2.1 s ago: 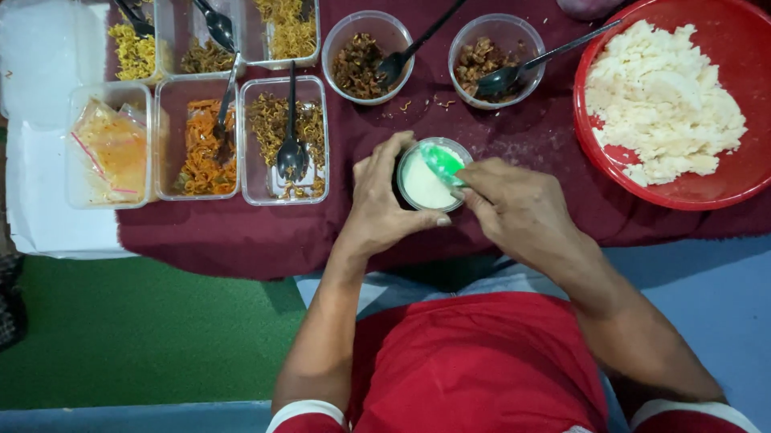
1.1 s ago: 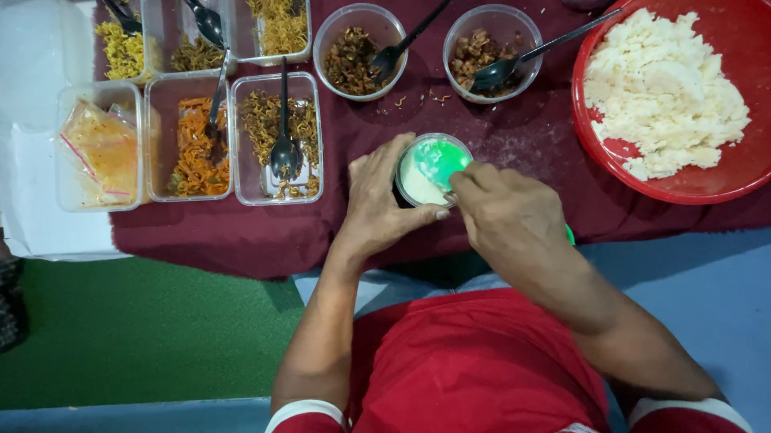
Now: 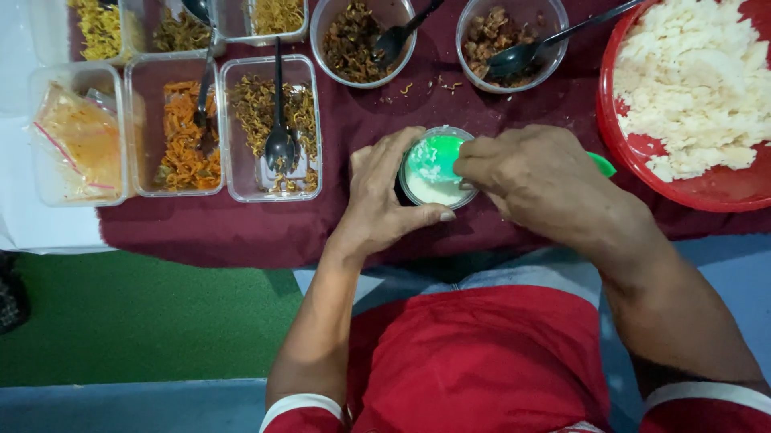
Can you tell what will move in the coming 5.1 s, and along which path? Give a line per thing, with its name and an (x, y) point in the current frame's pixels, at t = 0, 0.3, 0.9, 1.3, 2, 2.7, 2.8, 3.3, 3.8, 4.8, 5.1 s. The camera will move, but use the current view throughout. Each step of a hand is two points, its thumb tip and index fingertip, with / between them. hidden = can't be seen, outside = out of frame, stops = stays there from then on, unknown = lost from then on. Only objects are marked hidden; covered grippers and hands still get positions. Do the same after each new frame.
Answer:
green plastic rice paddle: (443, 158) (445, 159) (468, 154) (469, 158) (471, 166) (472, 153) (473, 152) (482, 164) (451, 169) (441, 162) (440, 162)
right hand: (474, 179)/(482, 187) (471, 188)/(469, 186) (478, 184)/(468, 169) (480, 188)/(474, 172) (481, 192)/(474, 179) (484, 182)/(478, 171) (480, 182)/(476, 171) (489, 194)/(481, 182) (463, 207)/(461, 197) (473, 190)/(465, 195) (461, 188)/(460, 183)

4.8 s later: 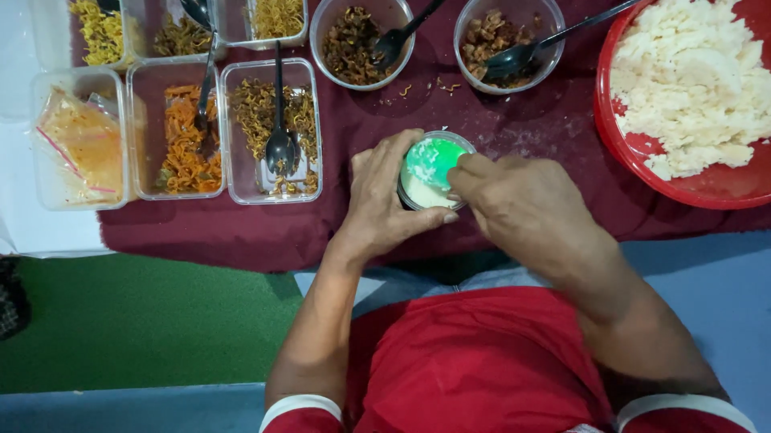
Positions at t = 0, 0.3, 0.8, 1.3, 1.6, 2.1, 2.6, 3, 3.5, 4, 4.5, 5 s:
green plastic rice paddle: (440, 162) (439, 162) (454, 171) (447, 173) (445, 170) (442, 164) (438, 165) (438, 164) (445, 177) (455, 175) (447, 168) (443, 164)
left hand: (456, 223)/(422, 135) (455, 224)/(421, 133) (455, 230)/(419, 136) (456, 227)/(420, 134) (457, 223)/(419, 134) (452, 221)/(420, 135) (455, 225)/(422, 136) (455, 228)/(420, 136) (443, 212)/(408, 128) (458, 229)/(423, 138) stops
right hand: (472, 190)/(465, 194) (460, 188)/(460, 183) (460, 202)/(455, 190) (461, 210)/(451, 197) (460, 214)/(453, 197) (459, 212)/(457, 201) (472, 203)/(463, 197) (455, 194)/(453, 189) (454, 206)/(449, 196) (471, 211)/(465, 204) stops

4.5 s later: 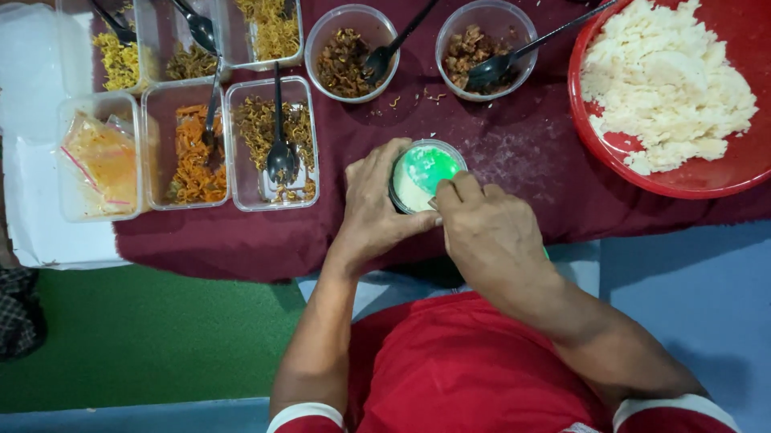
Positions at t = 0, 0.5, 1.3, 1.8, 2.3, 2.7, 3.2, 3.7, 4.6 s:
green plastic rice paddle: (435, 170) (432, 167) (428, 164) (443, 174) (483, 178) (466, 171) (444, 168) (443, 161) (436, 157)
left hand: (447, 223)/(410, 144) (443, 223)/(409, 142) (444, 223)/(409, 140) (443, 215)/(404, 136) (436, 214)/(417, 132) (444, 221)/(411, 126) (449, 220)/(414, 137) stops
right hand: (451, 210)/(448, 201) (457, 209)/(449, 201) (447, 193)/(441, 186) (458, 198)/(449, 193) (495, 201)/(483, 196) (480, 197)/(471, 187) (467, 205)/(456, 191) (464, 201)/(454, 184) (453, 186)/(445, 178)

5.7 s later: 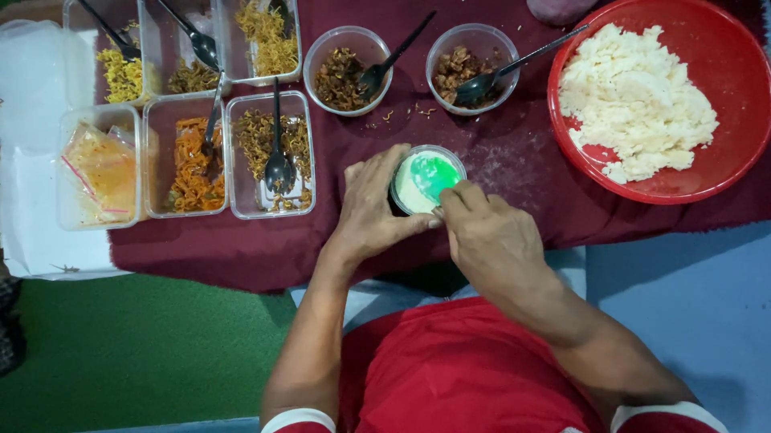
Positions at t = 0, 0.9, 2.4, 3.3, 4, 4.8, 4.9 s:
green plastic rice paddle: (438, 177) (433, 171) (442, 166) (438, 163) (433, 161) (456, 163) (447, 169)
right hand: (449, 210)/(446, 204) (454, 207)/(454, 206) (448, 200)/(448, 191) (453, 194)/(451, 198) (446, 183)/(452, 184) (460, 193)/(459, 177) (454, 198)/(451, 189)

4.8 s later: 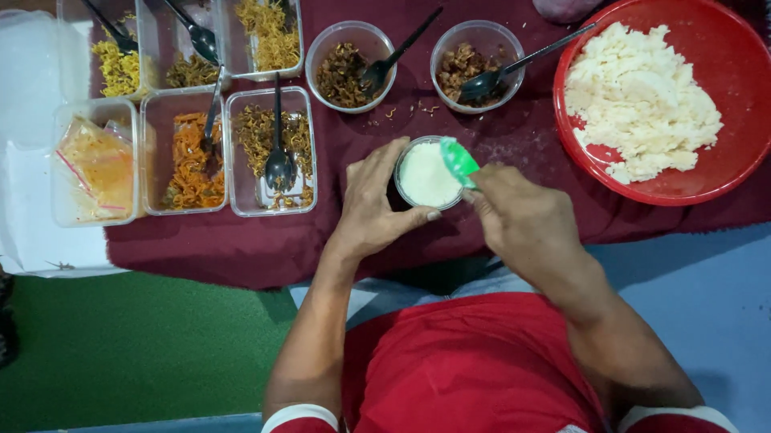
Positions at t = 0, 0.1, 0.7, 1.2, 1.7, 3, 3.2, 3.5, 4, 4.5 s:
green plastic rice paddle: (460, 162) (451, 168) (443, 163) (438, 160) (435, 161) (441, 163) (440, 158) (438, 160) (435, 160) (441, 164)
left hand: (441, 218)/(406, 139) (441, 217)/(408, 139) (442, 216)/(409, 140) (441, 214)/(410, 140) (438, 212)/(410, 141) (443, 214)/(407, 138) (442, 214)/(408, 139) (440, 212)/(409, 140) (436, 210)/(409, 139) (430, 196)/(403, 135)
right hand: (464, 192)/(463, 177) (458, 197)/(455, 188) (453, 197)/(451, 192) (454, 195)/(456, 196) (458, 185)/(461, 188) (450, 200)/(451, 192) (449, 194)/(452, 189) (459, 195)/(457, 195) (462, 185)/(461, 186) (454, 189)/(444, 177)

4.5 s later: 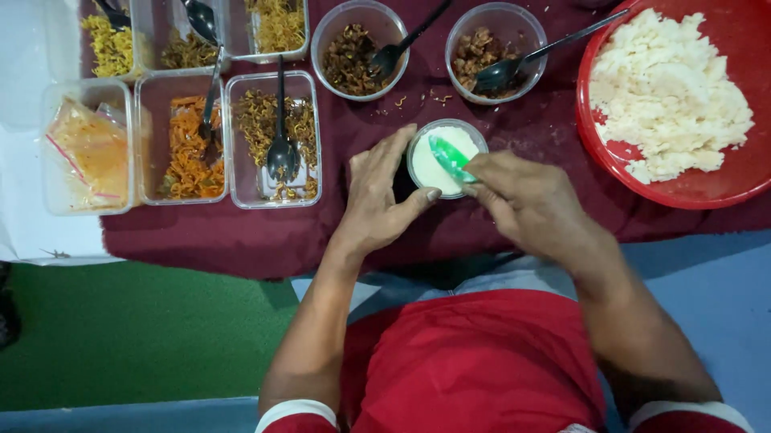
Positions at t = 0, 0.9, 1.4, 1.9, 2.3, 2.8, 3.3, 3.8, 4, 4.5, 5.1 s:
green plastic rice paddle: (453, 160) (461, 162) (467, 163) (455, 164) (449, 161) (447, 161) (445, 163) (466, 169) (479, 160) (460, 155) (450, 155)
left hand: (440, 193)/(413, 128) (458, 234)/(421, 129) (458, 234)/(418, 131) (457, 226)/(418, 135) (455, 222)/(423, 136) (452, 219)/(424, 136) (453, 220)/(425, 134) (448, 213)/(414, 128) stops
right hand: (466, 187)/(456, 174) (467, 193)/(461, 179) (471, 197)/(469, 182) (465, 201)/(463, 192) (461, 202)/(460, 197) (468, 203)/(464, 195) (462, 186)/(455, 180) (472, 204)/(469, 184) (482, 194)/(478, 176) (472, 190)/(466, 183) (474, 186)/(473, 189)

